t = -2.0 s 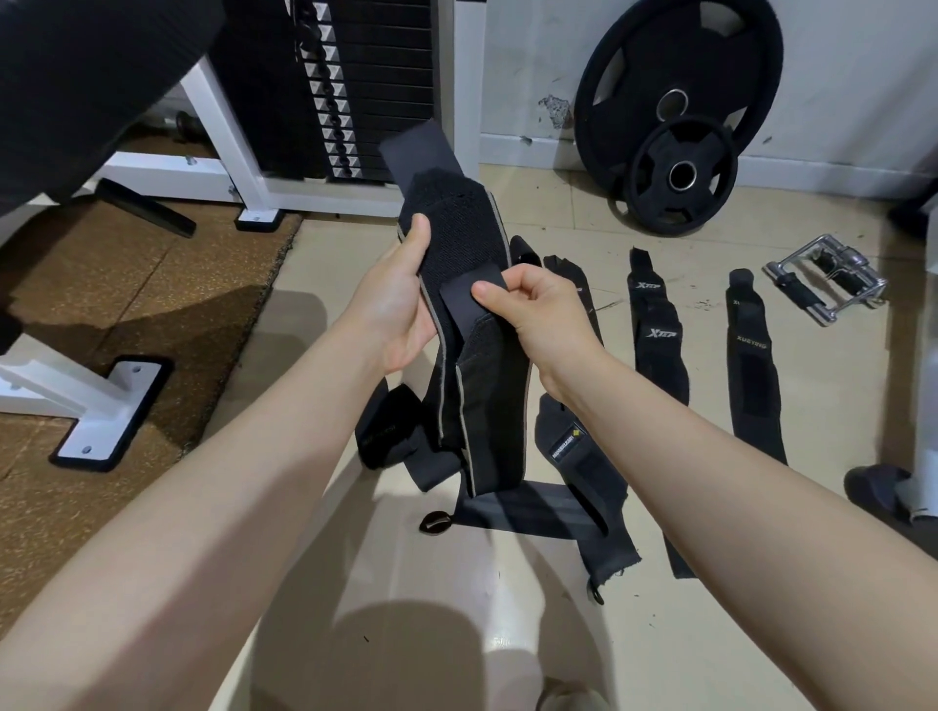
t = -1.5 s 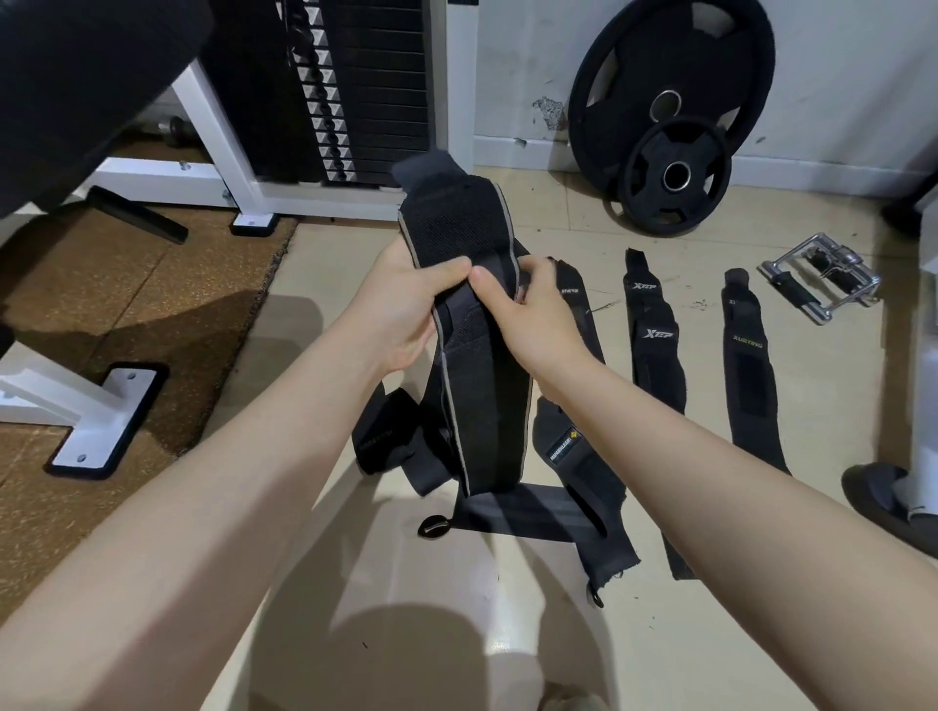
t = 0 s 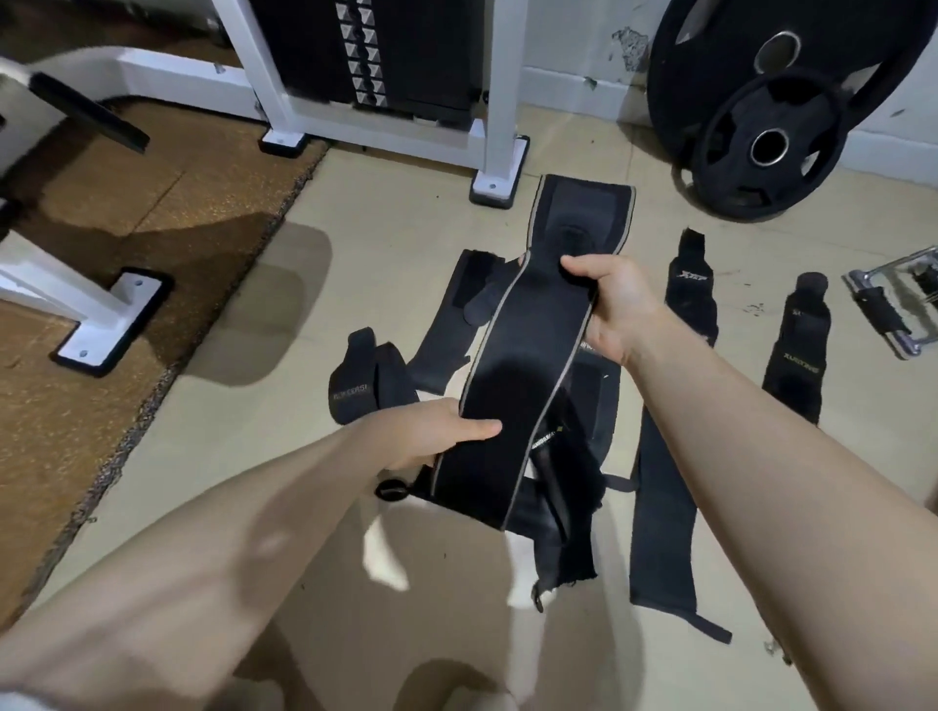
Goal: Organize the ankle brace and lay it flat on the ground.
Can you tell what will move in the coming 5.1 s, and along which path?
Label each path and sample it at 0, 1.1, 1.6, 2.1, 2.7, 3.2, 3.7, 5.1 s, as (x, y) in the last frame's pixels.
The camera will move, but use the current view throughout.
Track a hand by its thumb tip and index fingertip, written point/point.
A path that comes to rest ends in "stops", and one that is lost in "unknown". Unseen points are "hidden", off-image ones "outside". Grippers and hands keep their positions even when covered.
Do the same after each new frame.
black wrap with white edge stripes: (531, 344) (505, 347) (479, 323) (486, 297) (486, 298) (486, 298) (489, 304) (479, 313)
black Manueklear wrap with yellow diamond: (569, 484) (569, 484) (569, 484) (569, 484) (569, 484) (569, 484) (569, 484) (567, 504)
black wrap with yellow Xueying logo: (495, 290) (495, 290) (386, 237) (358, 239) stops
black wrap with yellow Xueying logo: (447, 330) (447, 330) (362, 313) (347, 311) stops
left hand: (517, 422)/(494, 429) (490, 326)/(502, 306) (364, 297)/(351, 273) (484, 284)/(485, 258) (486, 286)/(487, 290) (484, 309)/(488, 333) (475, 349)/(477, 365) (431, 508)/(437, 466)
right hand: (556, 269)/(533, 256) (531, 316)/(557, 278) (503, 292)/(510, 252) (538, 252)/(563, 253) (515, 297)/(507, 304) (498, 313)/(506, 317) (492, 363)/(519, 360) (577, 418)/(570, 417)

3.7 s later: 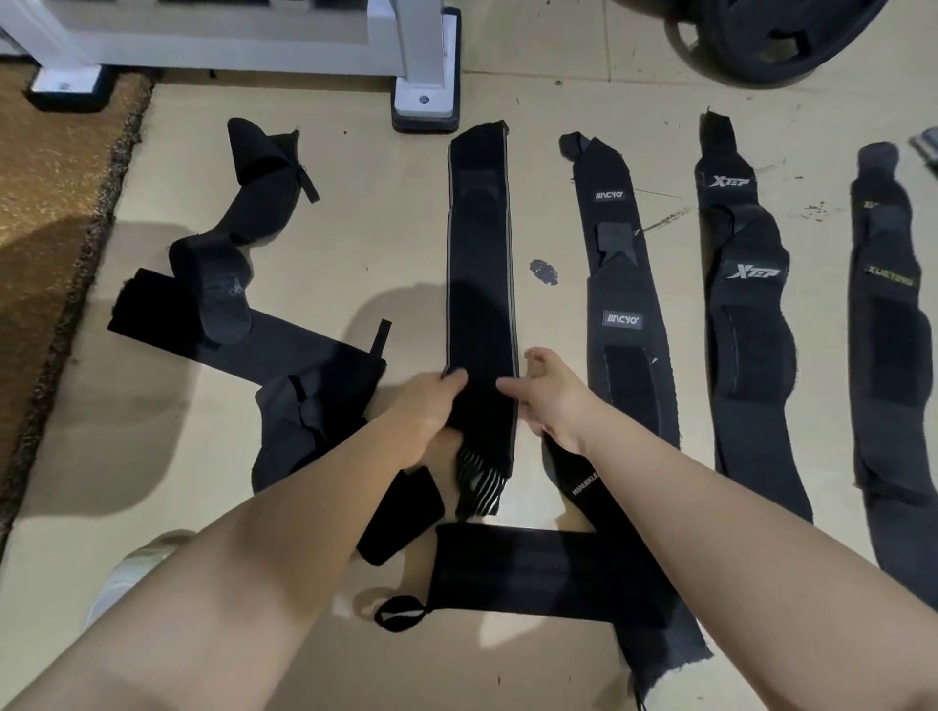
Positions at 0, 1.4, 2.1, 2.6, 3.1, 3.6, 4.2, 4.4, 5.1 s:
black wrap with white edge stripes: (482, 315) (443, 334) stops
black Manueklear wrap with yellow diamond: (623, 550) (649, 564) (546, 669) (464, 595) (492, 568) (499, 599) stops
black Bokeersi wrap: (315, 447) (315, 447) (315, 447) (315, 447) (309, 524) (280, 558) (353, 476) (346, 465) (344, 512)
black wrap with yellow Xueying logo: (256, 344) (256, 344) (256, 344) (256, 344) (256, 344) (256, 344) (256, 344) (256, 344) (281, 371)
left hand: (465, 368)/(472, 386) (461, 617)/(451, 548) (368, 630)/(428, 626) (415, 523)/(417, 518) (315, 452)/(304, 451) (248, 359)/(296, 345) (306, 396)/(351, 368) (307, 423)/(321, 398) (238, 339)/(225, 302)
right hand: (495, 383)/(526, 360) (656, 463)/(642, 460) (606, 592)/(588, 613) (522, 480)/(472, 447) (466, 449)/(479, 396) (339, 487)/(299, 498) (423, 417)/(402, 467) (486, 465)/(496, 440) (348, 389)/(357, 354)

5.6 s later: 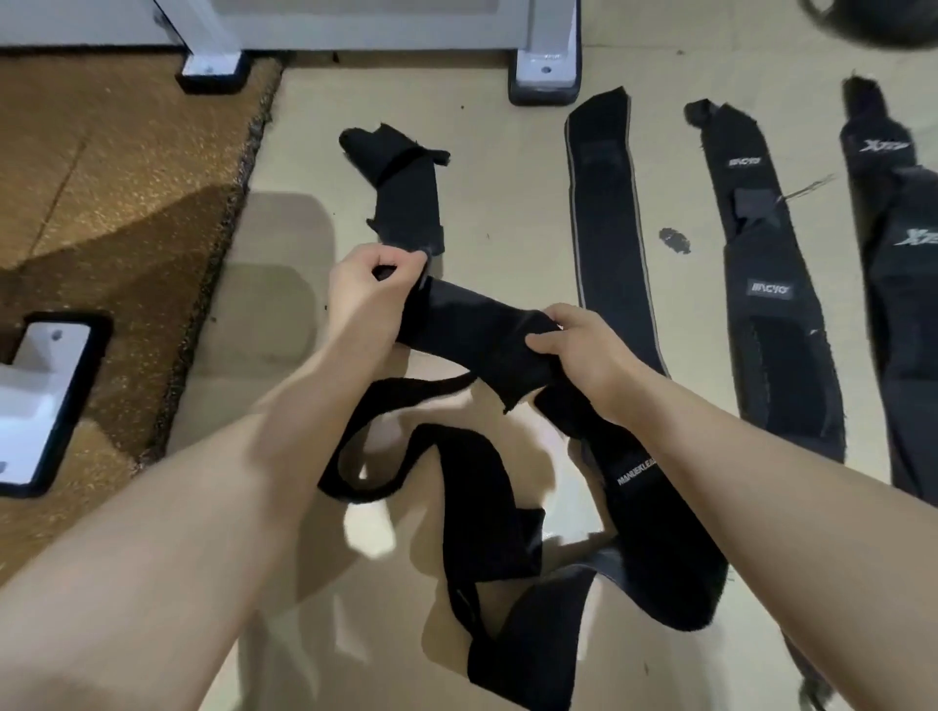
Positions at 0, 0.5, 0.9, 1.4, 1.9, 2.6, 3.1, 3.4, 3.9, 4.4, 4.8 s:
black wrap with yellow Xueying logo: (406, 205) (504, 338) (534, 378) (514, 408) (508, 396) outside (805, 586) (726, 443) (611, 470) (430, 436) (445, 427)
black wrap with yellow Xueying logo: (469, 330) (625, 500) (597, 552) (642, 591) (642, 591) (642, 591) (642, 591) (642, 591) (642, 591) (595, 488) (638, 494)
left hand: (417, 254)/(422, 275) (459, 408)/(445, 318) (492, 534)/(457, 524) (467, 444)/(493, 430) (402, 400)/(402, 404) (334, 116)/outside (455, 146)/(433, 279) (634, 186)/(706, 189) (479, 191)/(563, 131) (409, 396)/(432, 361) (431, 421)/(435, 334)
right hand: (531, 338)/(525, 342) (662, 425)/(594, 404) (653, 457)/(625, 446) (575, 382)/(529, 369) (605, 317)/(587, 291) outside/(912, 331) (905, 609)/outside (797, 467)/(688, 368) (637, 235)/(577, 284) (651, 501)/(666, 511) (652, 443)/(655, 454)

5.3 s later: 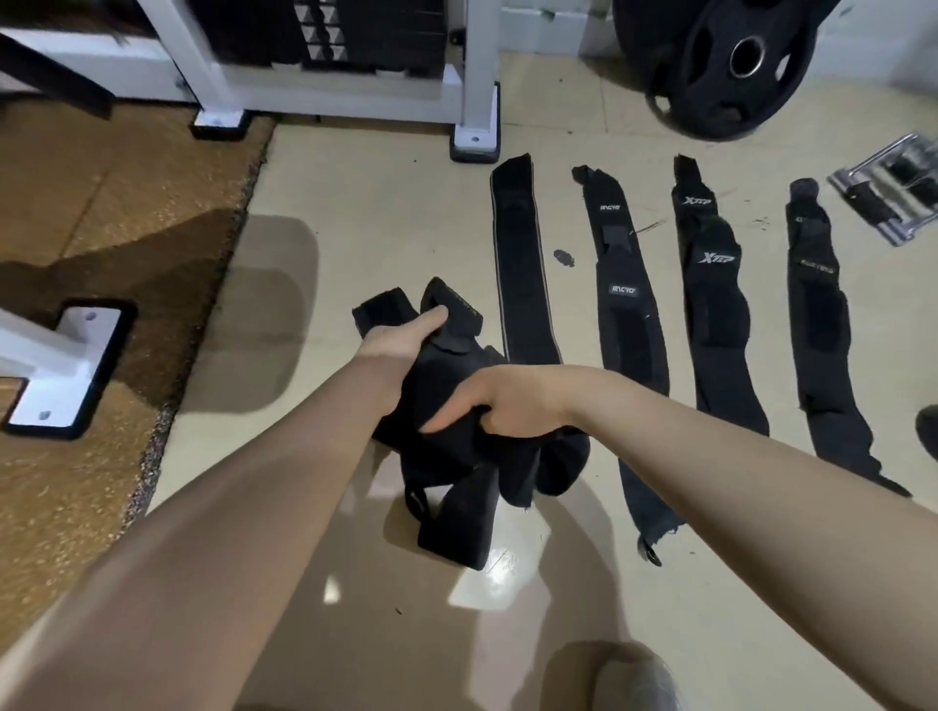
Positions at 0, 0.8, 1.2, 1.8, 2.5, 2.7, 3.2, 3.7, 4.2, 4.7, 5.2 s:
black wrap with yellow Xueying logo: (437, 344) (463, 361) (498, 391) (437, 269) (442, 259) (407, 269) (400, 197) (409, 194) (445, 191) (517, 204) (543, 236)
black wrap with yellow Xueying logo: (491, 432) (449, 473) (561, 313) (599, 210) (504, 324) (570, 331) (491, 396) (494, 396) (512, 410) (530, 398) (546, 393)
left hand: (458, 301)/(447, 335) (440, 374)/(461, 360) (464, 407)/(464, 407) (410, 171)/(292, 85) (430, 222)/(423, 88) (339, 200)/(323, 79) (351, 178)/(331, 65) (421, 219)/(351, 52) (447, 212)/(318, 21) (517, 321)/(537, 299) (541, 313)/(555, 325)
right hand: (493, 411)/(416, 427) (487, 310)/(500, 202) (576, 254)/(574, 282) (589, 209)/(591, 151) (477, 219)/(531, 239) (579, 226)/(562, 229) (474, 290)/(463, 305) (465, 295)/(507, 242) (466, 317)/(457, 235) (508, 292)/(512, 187) (539, 319)/(558, 188)

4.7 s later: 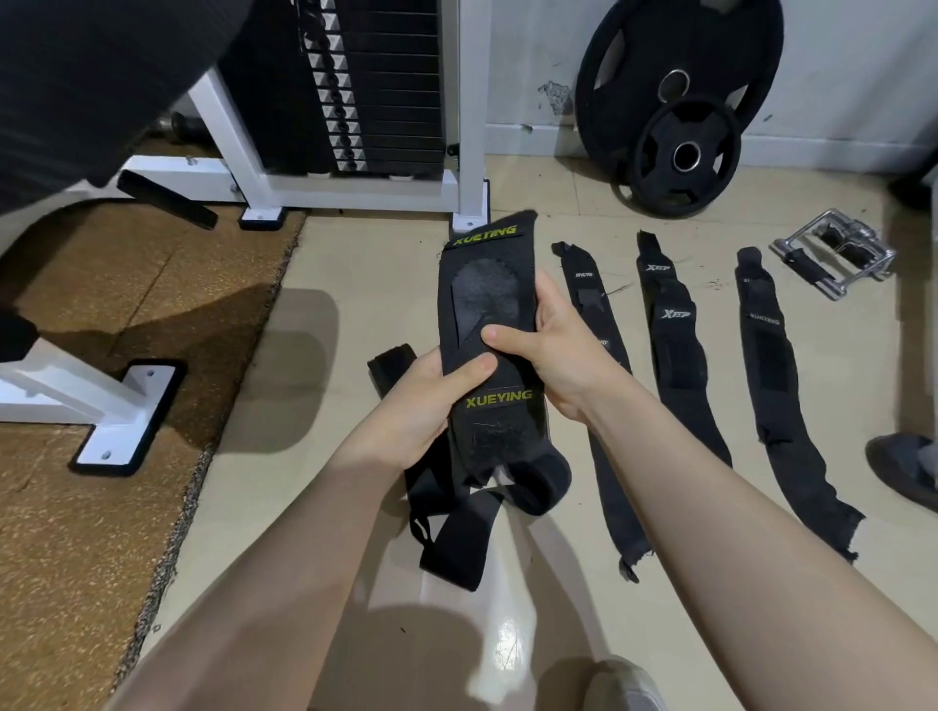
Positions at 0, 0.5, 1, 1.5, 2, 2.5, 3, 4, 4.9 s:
black Manueklear wrap with yellow diamond: (535, 484) (535, 484) (535, 484) (535, 484) (535, 484) (535, 484) (535, 484) (525, 482) (479, 535)
black wrap with yellow Xueying logo: (488, 279) (503, 304) (473, 301) (439, 297) stops
black wrap with yellow Xueying logo: (495, 403) (506, 416) (502, 387) (455, 369) (451, 372) (447, 375) (439, 372) stops
left hand: (489, 356)/(505, 342) (511, 353)/(523, 363) (486, 361)/(483, 346) (427, 308)/(403, 300) (443, 376)/(429, 372) (447, 379)/(447, 399) (438, 383)/(443, 386) (439, 424)/(415, 393) (460, 479)/(461, 486)
right hand: (482, 336)/(483, 268) (511, 358)/(520, 266) (498, 292)/(513, 212) (456, 274)/(488, 258) (466, 395)/(482, 385) (455, 395)/(458, 397) (451, 400)/(454, 403) (507, 409)/(514, 408) (526, 473)/(534, 465)

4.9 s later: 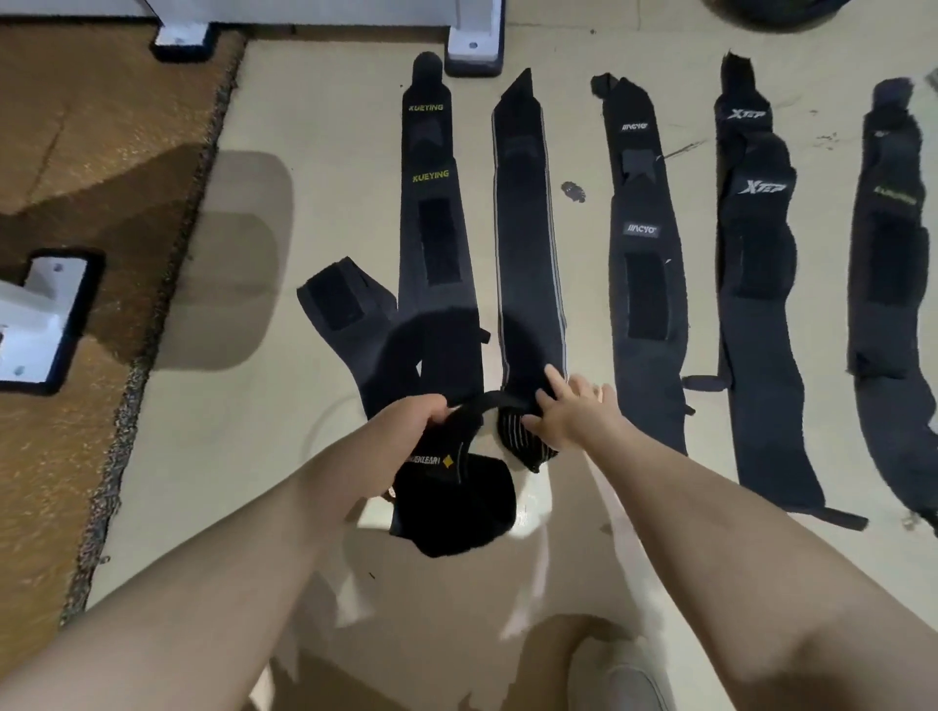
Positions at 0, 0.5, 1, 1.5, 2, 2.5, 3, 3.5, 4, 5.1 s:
black Manueklear wrap with yellow diamond: (454, 491) (491, 478) (468, 485) (436, 486) (427, 476) (424, 469) (372, 556) outside outside outside
black Bokeersi wrap: (366, 344) (366, 344) (359, 386) (273, 441) (255, 439) (155, 382) outside hidden hidden hidden
left hand: (435, 419)/(440, 423) (393, 373)/(351, 353) (359, 336)/(365, 322) (290, 369)/(288, 328) (305, 360)/(319, 351) (241, 345)/(290, 314) (201, 500)/(280, 450) outside outside/(464, 709) outside/(453, 612)
right hand: (526, 407)/(539, 394) (490, 430)/(479, 432) (460, 438)/(454, 448) (436, 457)/(442, 467) (386, 392)/(385, 393) (415, 403)/(416, 387) (415, 503)/(399, 517) (452, 660)/(442, 668) outside outside

